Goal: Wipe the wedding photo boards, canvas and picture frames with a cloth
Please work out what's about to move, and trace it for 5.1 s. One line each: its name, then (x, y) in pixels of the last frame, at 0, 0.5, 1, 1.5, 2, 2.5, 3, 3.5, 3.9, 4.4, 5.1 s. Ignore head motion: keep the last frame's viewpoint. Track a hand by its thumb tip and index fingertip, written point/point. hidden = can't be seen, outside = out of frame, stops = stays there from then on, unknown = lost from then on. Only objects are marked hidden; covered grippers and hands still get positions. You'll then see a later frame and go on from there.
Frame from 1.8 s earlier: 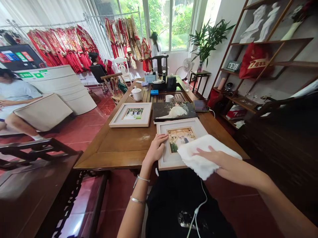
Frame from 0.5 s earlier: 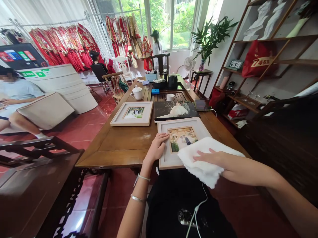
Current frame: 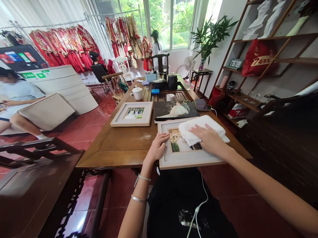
white cleaning cloth: (203, 130) (192, 135) (210, 145) (196, 125) (203, 153) (206, 137) (194, 130) (213, 161) (200, 132) (189, 137) (199, 138)
right hand: (204, 140)/(189, 132) (193, 144)/(176, 138) (220, 156)/(198, 149) (194, 134)/(182, 127) (211, 167)/(183, 156) (205, 147)/(188, 136) (196, 139)/(179, 132) (230, 179)/(193, 165) (202, 141)/(182, 134) (192, 147)/(174, 140) (200, 149)/(181, 138)

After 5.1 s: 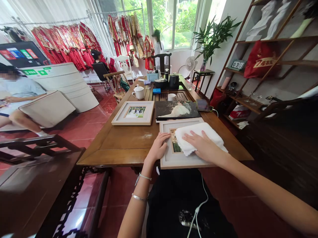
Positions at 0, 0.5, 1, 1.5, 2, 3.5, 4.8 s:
white cleaning cloth: (200, 138) (186, 131) (185, 142) (214, 157) (205, 127) (200, 122) (194, 133)
left hand: (165, 144)/(173, 136) (167, 138)/(169, 131) (169, 134)/(169, 130) (170, 138)/(171, 134) (170, 141)/(174, 136) (166, 142)/(174, 136) (165, 142)/(175, 137)
right hand: (200, 149)/(182, 138) (187, 139)/(171, 133) (188, 154)/(165, 145) (225, 173)/(194, 163) (207, 136)/(191, 129) (200, 129)/(187, 123) (194, 143)/(182, 135)

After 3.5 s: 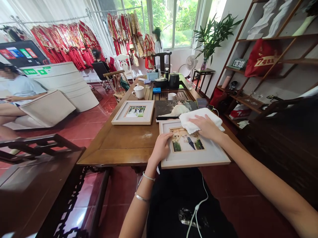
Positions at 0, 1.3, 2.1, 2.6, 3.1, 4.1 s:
white cleaning cloth: (201, 121) (195, 133) (205, 136) (195, 124) (205, 157) (186, 133)
right hand: (201, 129)/(188, 122) (195, 143)/(182, 135) (208, 147)/(192, 140) (193, 132)/(181, 124) (218, 169)/(188, 160) (187, 142)/(173, 136)

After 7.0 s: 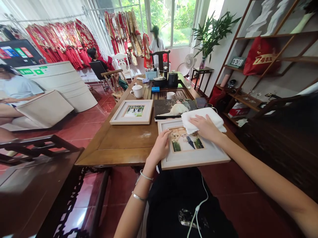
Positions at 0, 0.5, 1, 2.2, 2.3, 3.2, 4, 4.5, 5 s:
white cleaning cloth: (202, 121) (214, 147) (206, 133) (210, 141) (210, 133) (200, 138) (204, 125) (196, 141) (214, 155)
left hand: (168, 139)/(173, 132) (164, 142)/(172, 132) (165, 142)/(172, 132) (166, 142)/(175, 134) (166, 142)/(175, 134) (164, 142)/(173, 134) (165, 143)/(175, 136) stops
right hand: (201, 129)/(188, 122) (220, 160)/(196, 152) (207, 142)/(190, 135) (213, 152)/(194, 143) (211, 144)/(194, 134) (204, 147)/(186, 140) (207, 134)/(191, 128) (201, 151)/(181, 145) (219, 164)/(197, 160)

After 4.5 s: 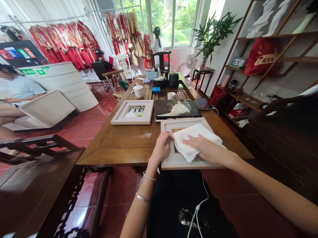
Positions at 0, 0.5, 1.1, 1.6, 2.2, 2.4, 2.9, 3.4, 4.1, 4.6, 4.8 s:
white cleaning cloth: (196, 141) (215, 155) (191, 136) (195, 130) (199, 124) (197, 138) (204, 154) (190, 128) (187, 143) (213, 145) (215, 130)
left hand: (165, 142)/(175, 139) (165, 142)/(175, 137) (165, 142)/(174, 138) (165, 141)/(173, 138) (165, 141)/(173, 138) (165, 141)/(173, 138) (165, 140)/(172, 137) (167, 139)/(172, 134) (172, 132)/(174, 130) (165, 140)/(173, 130) (164, 138)/(172, 130)
right hand: (201, 151)/(181, 145) (220, 164)/(198, 160) (196, 143)/(179, 139) unknown

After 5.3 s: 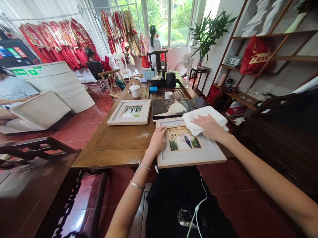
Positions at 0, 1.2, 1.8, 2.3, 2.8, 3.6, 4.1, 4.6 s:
white cleaning cloth: (204, 120) (201, 125) (211, 142) (198, 120) (216, 156) (193, 126) (208, 151) (196, 118)
right hand: (205, 131)/(191, 124) (202, 137)/(188, 129) (219, 156)/(196, 146) (197, 131)/(186, 123) (230, 177)/(199, 158) (195, 137)/(180, 128) (218, 166)/(194, 152) (196, 127)/(182, 119)

